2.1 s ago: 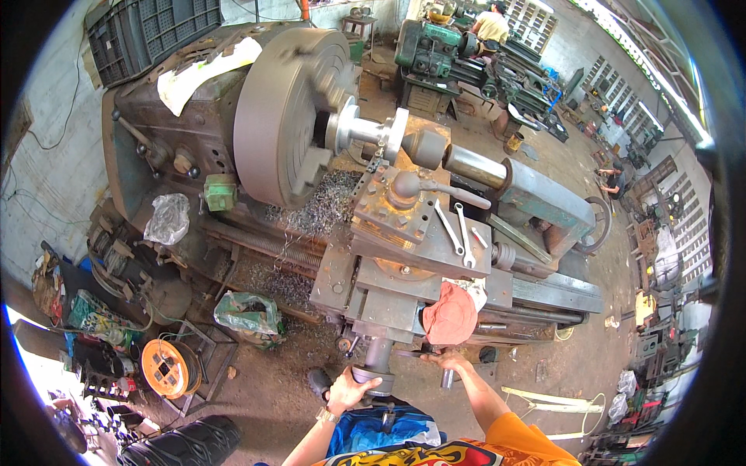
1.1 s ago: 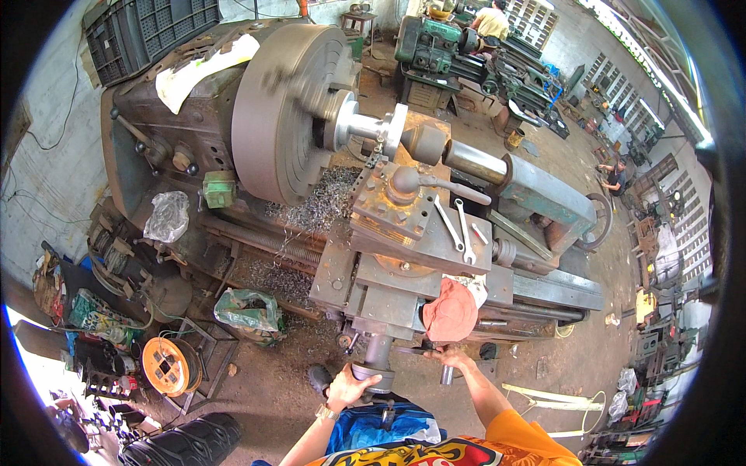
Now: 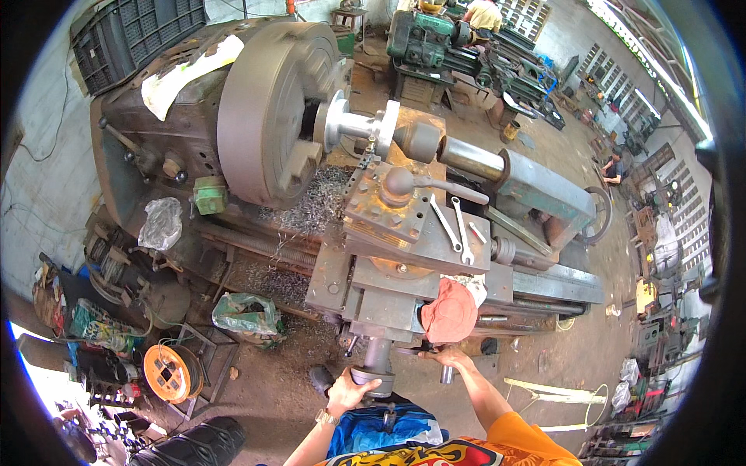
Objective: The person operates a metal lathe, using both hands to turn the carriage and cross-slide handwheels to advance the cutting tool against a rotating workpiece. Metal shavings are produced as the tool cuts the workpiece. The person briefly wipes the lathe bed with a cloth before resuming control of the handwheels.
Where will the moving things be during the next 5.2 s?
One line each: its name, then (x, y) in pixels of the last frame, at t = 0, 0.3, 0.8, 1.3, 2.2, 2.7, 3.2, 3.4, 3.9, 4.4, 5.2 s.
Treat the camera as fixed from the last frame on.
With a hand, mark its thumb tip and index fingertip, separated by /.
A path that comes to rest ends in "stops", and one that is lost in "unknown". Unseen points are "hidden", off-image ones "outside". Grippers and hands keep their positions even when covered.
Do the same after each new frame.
left hand: (379, 382)/(355, 371) (379, 383)/(355, 371) (380, 383)/(356, 373) (352, 336)/(350, 342) (358, 334)/(358, 341) (358, 336)/(358, 340) (361, 336)/(360, 342) (362, 337)/(361, 342) (361, 338)/(361, 344) (358, 345)/(357, 349) (360, 349)/(360, 346)
right hand: (419, 358)/(430, 343) (420, 358)/(431, 342) (422, 355)/(435, 350) stops

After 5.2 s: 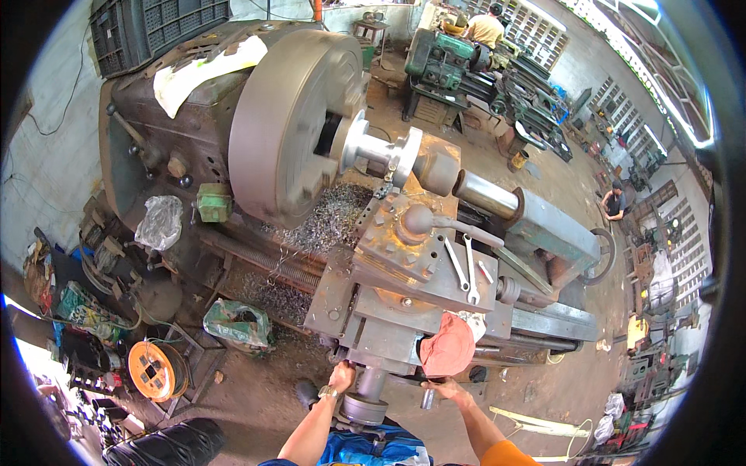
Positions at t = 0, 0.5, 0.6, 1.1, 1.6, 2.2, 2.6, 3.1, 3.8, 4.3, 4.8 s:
carriage handwheel with steel handle: (417, 381) (418, 381) (418, 382) (417, 381) (418, 381) (420, 381) (435, 384) (441, 383) (441, 384) (440, 381) (427, 381)
left hand: (352, 371)/(352, 368) (353, 368)/(353, 367) (354, 368)/(353, 367) (354, 364)/(348, 364) (377, 415)/(347, 390) (383, 413)/(352, 389) (391, 414)/(362, 391) stops
right hand: (422, 386)/(428, 379) (422, 387)/(432, 376) (422, 387)/(432, 375) (419, 385)/(429, 389) (419, 384)/(430, 389) (423, 383)/(432, 389) (436, 383)/(440, 384) (440, 383)/(446, 385) (439, 384)/(446, 388) (440, 382)/(444, 384) (431, 382)/(435, 387)

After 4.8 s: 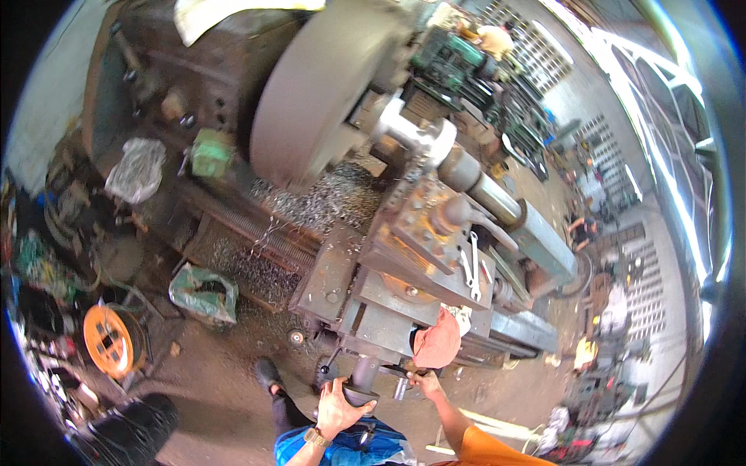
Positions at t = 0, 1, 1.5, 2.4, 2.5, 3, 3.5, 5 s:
cross-slide handwheel with round dial: (359, 396) (317, 400) (307, 402) (323, 404) (326, 403) (335, 400) (327, 399) (329, 397)
carriage handwheel with steel handle: (402, 372) (385, 376) (373, 376) (380, 382) (385, 381) (395, 373) (390, 371) (381, 371)
left hand: (374, 404)/(343, 379) (354, 408)/(321, 385) (346, 410)/(320, 389) (358, 410)/(321, 387) (359, 409)/(322, 386) (353, 410)/(341, 386) (345, 406)/(335, 387) (359, 406)/(318, 386)
right hand: (407, 373)/(410, 379) (391, 391)/(388, 391) (411, 374)/(393, 383) (369, 385)/(368, 386) (388, 391)/(389, 393) (409, 388)/(419, 375) (387, 367)/(396, 368) (409, 370)/(403, 366)

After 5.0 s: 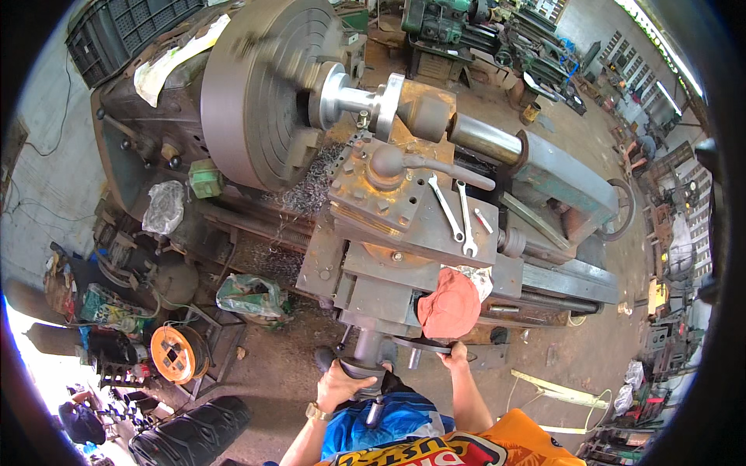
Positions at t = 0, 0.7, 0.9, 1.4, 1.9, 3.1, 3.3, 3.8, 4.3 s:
left hand: (376, 382)/(340, 364) (381, 383)/(336, 361) (380, 383)/(336, 360) (380, 382)/(335, 361) (380, 381)/(334, 359) (381, 378)/(334, 357) (381, 379)/(334, 358) (381, 379)/(336, 358) (359, 365)/(335, 357)

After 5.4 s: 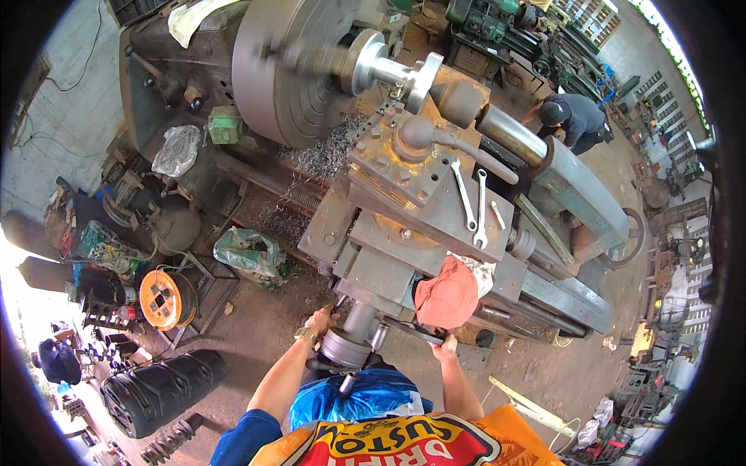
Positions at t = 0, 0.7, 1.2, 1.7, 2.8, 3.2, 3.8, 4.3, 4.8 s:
carriage handwheel with steel handle: (413, 331) (414, 332) (413, 331) (411, 328) (427, 335) (428, 334) (428, 333) (413, 329) (408, 330)
small feed lever with black knob: (335, 306) (337, 307) (337, 306) (336, 305) (362, 305) (366, 307) (362, 309) (351, 310) (342, 309)
left hand: (338, 317)/(333, 311) (342, 323)/(336, 308) (341, 319)/(335, 307) (342, 318)/(335, 304) (360, 317)/(351, 313) (363, 321)/(352, 311) (358, 323)/(349, 314) (351, 322)/(341, 311) (346, 320)/(334, 311)
right hand: (447, 330)/(440, 325) (448, 331)/(441, 326) (445, 332)/(440, 329) (417, 333)/(422, 327) (423, 332)/(436, 335) (423, 333)/(434, 333) (423, 335)/(435, 334) (407, 334)/(428, 328) (397, 332)/(429, 316)

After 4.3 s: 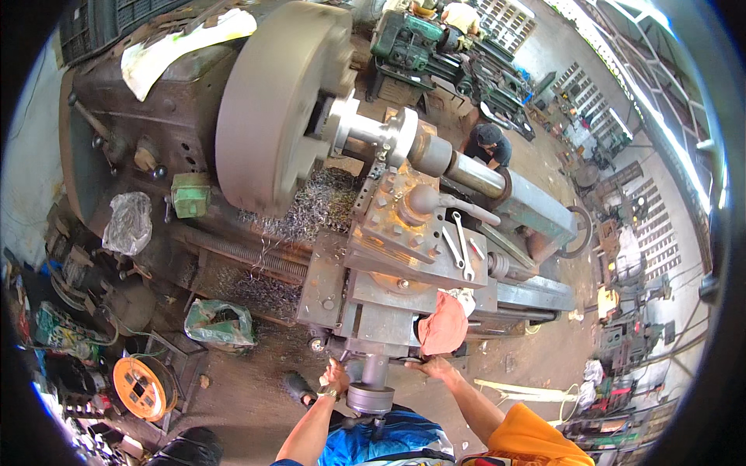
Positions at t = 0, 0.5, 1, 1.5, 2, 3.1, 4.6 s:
small feed lever with black knob: (342, 360) (333, 361) (331, 359) (331, 359) (333, 361) (331, 360) (325, 356)

